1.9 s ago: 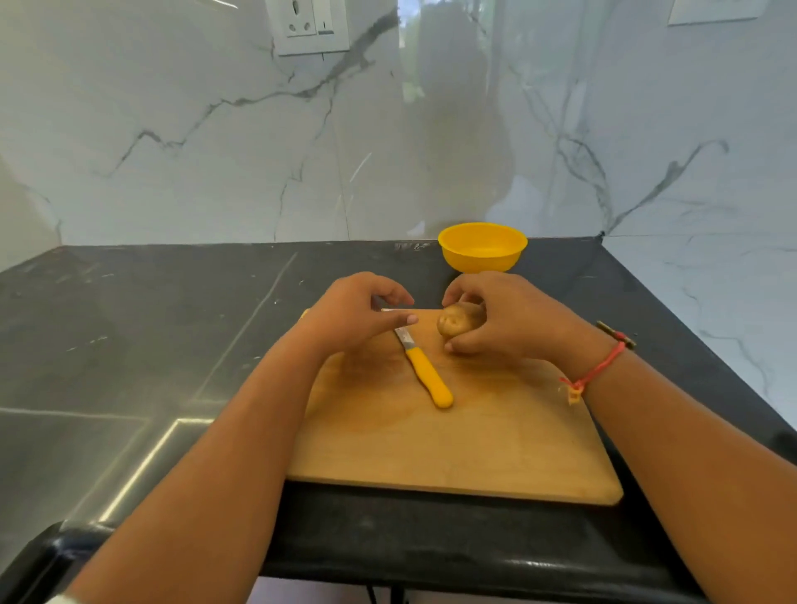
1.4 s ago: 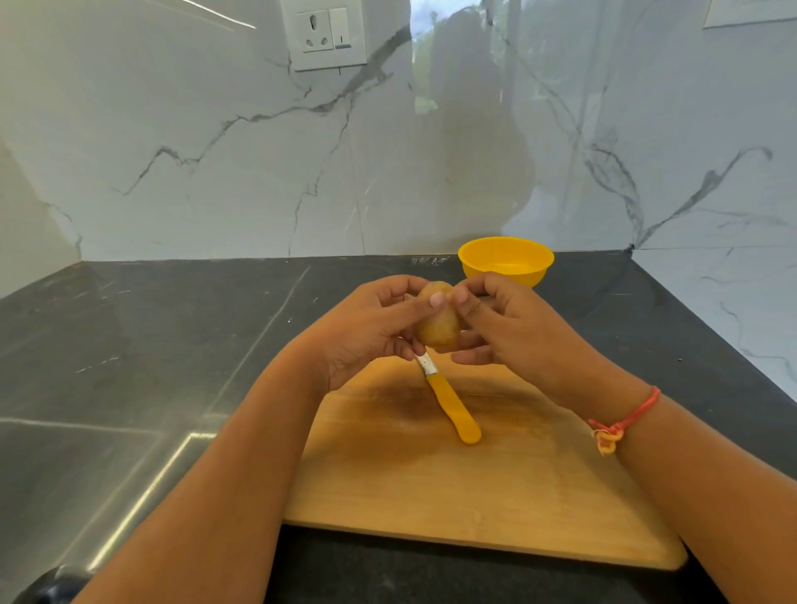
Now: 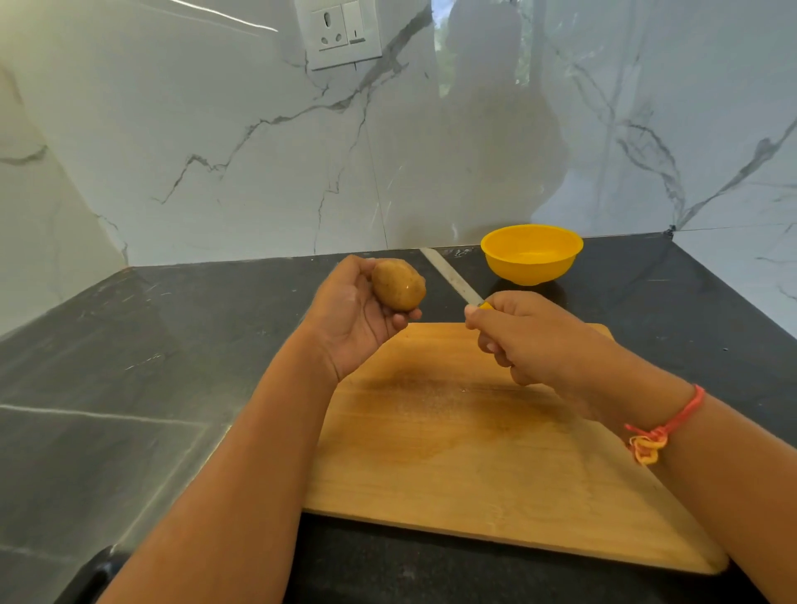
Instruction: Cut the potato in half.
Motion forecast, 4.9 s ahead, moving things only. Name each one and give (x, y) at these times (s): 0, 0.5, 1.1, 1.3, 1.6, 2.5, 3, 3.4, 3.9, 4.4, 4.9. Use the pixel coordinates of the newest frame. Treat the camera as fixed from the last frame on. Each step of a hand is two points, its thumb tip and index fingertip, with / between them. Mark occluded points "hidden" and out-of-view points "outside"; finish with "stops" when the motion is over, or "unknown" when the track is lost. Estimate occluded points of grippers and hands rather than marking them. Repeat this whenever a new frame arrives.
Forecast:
small brown potato: (398, 285) (413, 319) (394, 339) stops
yellow-handled knife: (479, 303) (463, 316) (446, 344) (442, 344) (442, 343) (439, 342) (428, 341) (424, 337) (416, 334) (421, 346) (416, 341)
left hand: (380, 267)/(406, 271) (428, 314)/(412, 294) (412, 350)/(392, 314) (409, 351)/(390, 315) (413, 354)/(390, 316) (409, 342)/(389, 321) (408, 345)/(389, 327) (414, 349)/(394, 329) (412, 346)/(389, 330) stops
right hand: (466, 303)/(462, 331) (458, 317)/(448, 338) (441, 347)/(434, 359) (438, 345)/(428, 354) (437, 342)/(427, 352) (436, 342)/(433, 365) (420, 340)/(425, 354) (418, 353)/(427, 349) (411, 349)/(422, 351) (421, 357)/(427, 368) (414, 352)/(422, 358)

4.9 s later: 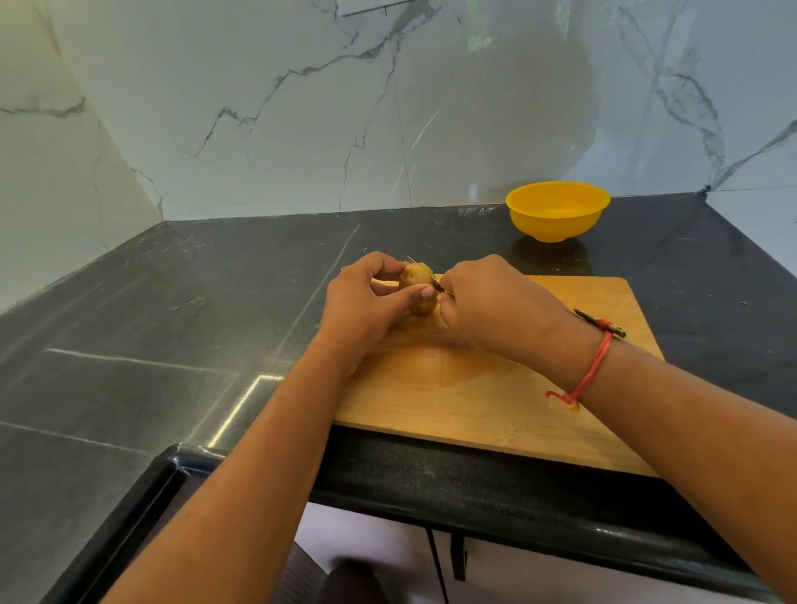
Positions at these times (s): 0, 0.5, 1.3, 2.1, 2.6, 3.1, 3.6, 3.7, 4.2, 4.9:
yellow-handled knife: (440, 286) (443, 295) (451, 309) (469, 281) (454, 282) (446, 282) (437, 279) (436, 278) (433, 276) (432, 284)
right hand: (438, 295)/(445, 302) (444, 304)/(447, 304) (451, 313)/(455, 316) (467, 284)/(469, 301) (453, 280)/(453, 303) (445, 283)/(447, 303) (437, 294)/(438, 294) (436, 295)/(437, 293) (438, 289)/(441, 296) (428, 289)/(435, 301)

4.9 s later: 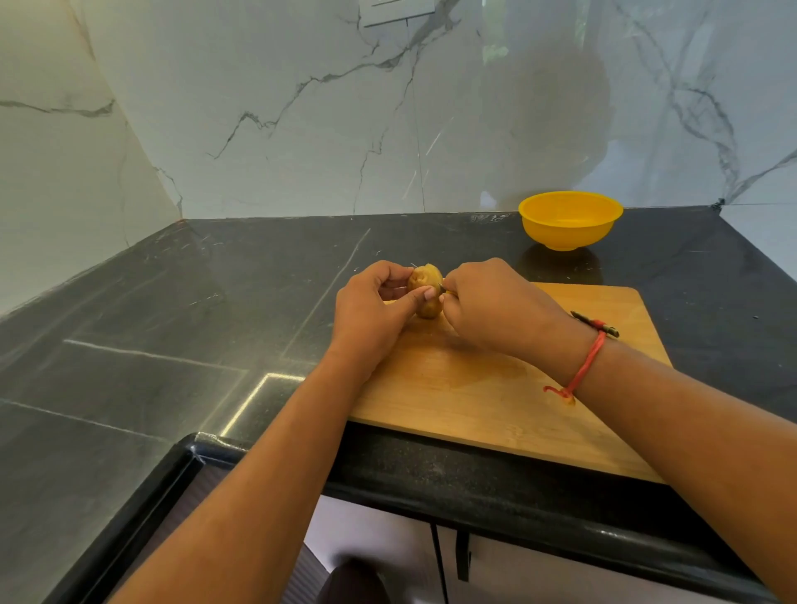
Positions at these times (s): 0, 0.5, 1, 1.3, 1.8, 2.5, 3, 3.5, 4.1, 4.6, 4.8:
small brown potato: (426, 290) (427, 290) (429, 290) (427, 288) (420, 288) (415, 287) (417, 292) (410, 308) (411, 291) (416, 294) (418, 295)
yellow-handled knife: (445, 288) (453, 305) (449, 297) (459, 320) (473, 313) (474, 302) (475, 300) (477, 300) (476, 293) (467, 286) (461, 290)
left hand: (433, 290)/(417, 275) (435, 288)/(417, 274) (435, 289)/(417, 276) (435, 285)/(415, 273) (426, 282)/(409, 270) (412, 269)/(404, 272) (420, 279)/(404, 281) (434, 319)/(412, 273) (424, 305)/(409, 270) (420, 286)/(410, 266) (424, 289)/(411, 267)
right hand: (441, 292)/(447, 304) (453, 309)/(458, 319) (446, 308)/(450, 314) (462, 322)/(465, 330) (475, 315)/(480, 319) (472, 304)/(466, 313) (472, 303)/(467, 310) (474, 301)/(468, 310) (474, 294)/(466, 295) (465, 286)/(457, 291) (458, 286)/(448, 286)

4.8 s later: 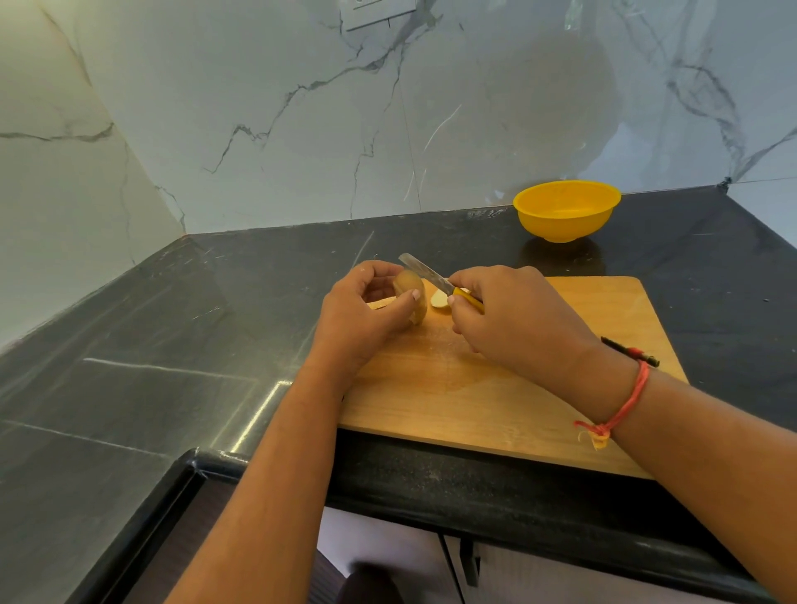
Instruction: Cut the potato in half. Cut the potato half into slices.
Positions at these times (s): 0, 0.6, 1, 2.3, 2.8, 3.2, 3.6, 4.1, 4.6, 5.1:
yellow-handled knife: (452, 290) (446, 294) (437, 292) (441, 297) (431, 296) (441, 304) (434, 301) (439, 308) (440, 317) (468, 312)
left hand: (416, 291)/(402, 270) (423, 291)/(408, 274) (417, 292)/(405, 278) (422, 294)/(406, 279) (417, 289)/(404, 279) (418, 286)/(404, 279) (419, 289)/(402, 280) (416, 288)/(397, 283) (416, 288)/(395, 282) (399, 285)/(386, 273)
right hand: (449, 287)/(440, 287) (438, 291)/(442, 303) (429, 288)/(435, 304) (435, 300)/(439, 312) (424, 301)/(429, 306) (436, 308)/(442, 310) (427, 304)/(432, 308) (436, 314)/(439, 318) (440, 324)/(443, 325) (464, 315)/(466, 320)

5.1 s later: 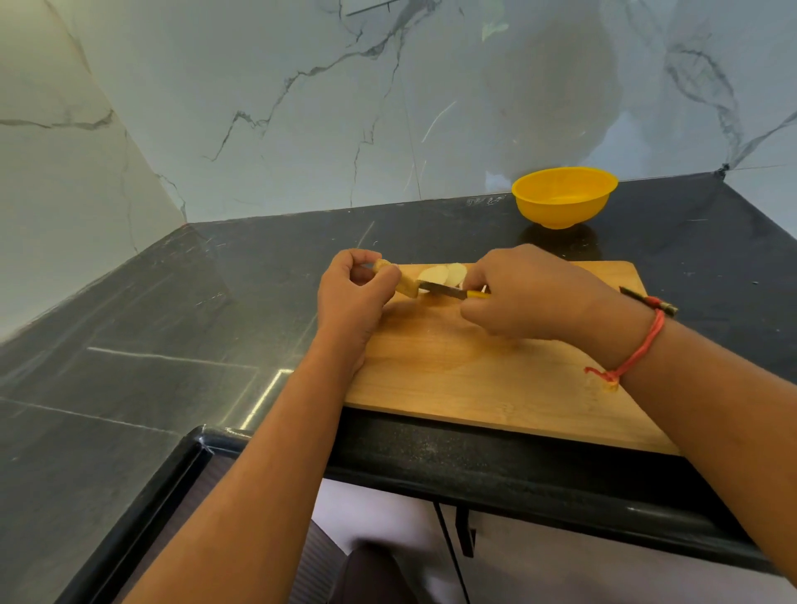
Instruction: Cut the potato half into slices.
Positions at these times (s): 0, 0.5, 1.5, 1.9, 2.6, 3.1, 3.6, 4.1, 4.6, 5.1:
small brown potato: (398, 279) (394, 296) (428, 285) (432, 278) (438, 291) (442, 301) stops
yellow-handled knife: (464, 294) (508, 259) (506, 250) (502, 252) (497, 265) (487, 283) (481, 288) (475, 295) (463, 292) (479, 310)
pale potato slices: (443, 276) (443, 276) (421, 274) (413, 273) (411, 269) stops
left hand: (398, 269)/(385, 257) (411, 302)/(380, 289) (439, 292)/(440, 269) (444, 294)/(443, 253) (441, 293)/(448, 289) (440, 303)/(437, 281) (452, 298)/(440, 281) (452, 292)/(436, 281) stops
right hand: (461, 297)/(463, 303) (502, 272)/(508, 269) (492, 252)/(488, 267) (483, 254)/(483, 249) (485, 272)/(486, 277) (487, 288)/(481, 292) (478, 291)/(468, 281) (472, 297)/(466, 293) (463, 294)/(465, 295) (477, 313)/(478, 313)

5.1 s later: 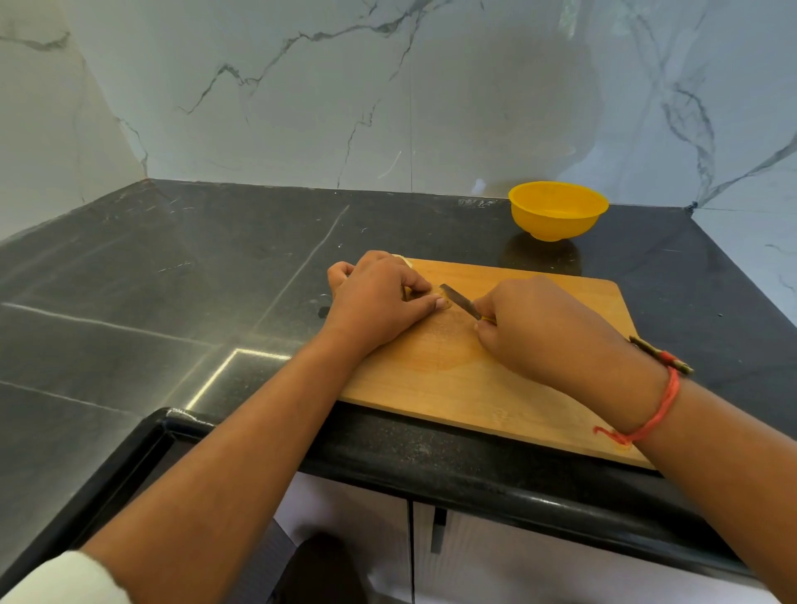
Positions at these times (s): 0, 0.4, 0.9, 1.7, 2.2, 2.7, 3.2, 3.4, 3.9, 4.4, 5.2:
yellow-handled knife: (476, 313) (496, 322) (470, 301) (455, 301) (483, 330) (466, 308) (448, 298) (448, 298) (467, 320) (469, 312) (445, 303)
right hand: (476, 316)/(473, 316) (501, 321)/(477, 306) (458, 296)/(456, 288) (455, 309)/(457, 305) (488, 334)/(474, 322) (459, 307)/(461, 307) (448, 306)/(453, 304) (450, 306)/(454, 306) (474, 328)/(472, 328) (462, 311)/(464, 312) (450, 314)/(446, 310)

